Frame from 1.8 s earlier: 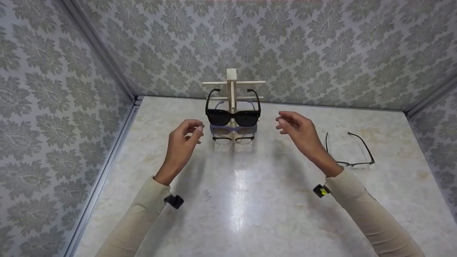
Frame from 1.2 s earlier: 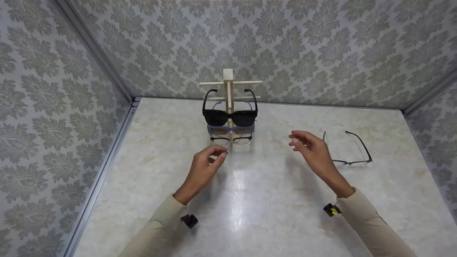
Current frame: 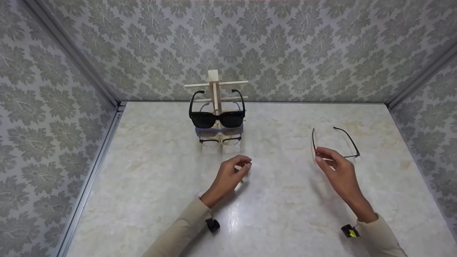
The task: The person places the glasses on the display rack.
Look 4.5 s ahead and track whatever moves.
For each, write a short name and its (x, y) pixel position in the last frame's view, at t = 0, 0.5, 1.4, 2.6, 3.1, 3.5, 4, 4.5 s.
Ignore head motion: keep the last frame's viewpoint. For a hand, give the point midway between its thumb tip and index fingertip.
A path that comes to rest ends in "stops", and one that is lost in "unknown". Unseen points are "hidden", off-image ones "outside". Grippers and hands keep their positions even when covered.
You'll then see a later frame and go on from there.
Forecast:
thin dark-framed clear eyeglasses: (338, 157) (338, 157) (338, 157) (335, 159) (334, 159) (334, 160) (330, 162) (318, 163)
left hand: (247, 161) (260, 159) (281, 159) (307, 159) (313, 161) (316, 159) (309, 158) (297, 157)
right hand: (312, 152) (333, 152) (354, 154) (345, 152) (344, 153) (345, 153) (344, 155) (335, 155)

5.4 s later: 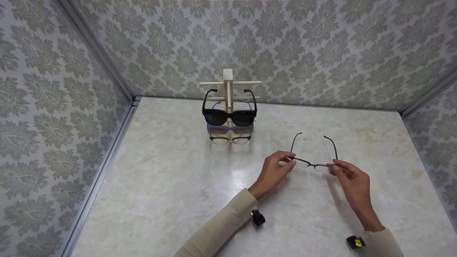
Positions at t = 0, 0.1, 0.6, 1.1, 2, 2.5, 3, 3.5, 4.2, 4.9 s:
thin dark-framed clear eyeglasses: (313, 165) (312, 166) (305, 166) (301, 164) (299, 157) (299, 149) (298, 141) (295, 135) (284, 121) (267, 109)
left hand: (292, 157) (291, 157) (284, 156) (279, 155) (276, 148) (275, 140) (273, 133) (270, 126) (257, 113) (238, 101)
right hand: (328, 162) (327, 162) (321, 163) (318, 161) (318, 153) (319, 146) (320, 138) (318, 132) (311, 119) (294, 105)

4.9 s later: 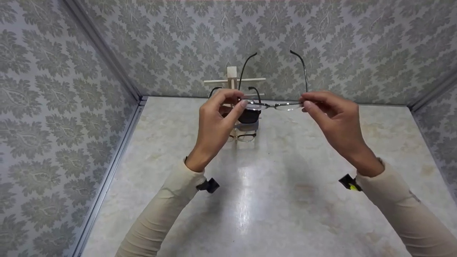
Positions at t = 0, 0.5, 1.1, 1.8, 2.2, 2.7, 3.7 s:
thin dark-framed clear eyeglasses: (271, 106) (257, 101) (238, 99) (234, 98) stops
left hand: (242, 98) (227, 94) (211, 93) (208, 91) (207, 92) (208, 92) (204, 126)
right hand: (298, 101) (284, 95) (263, 92) (255, 91) (254, 91) (253, 92) (291, 113)

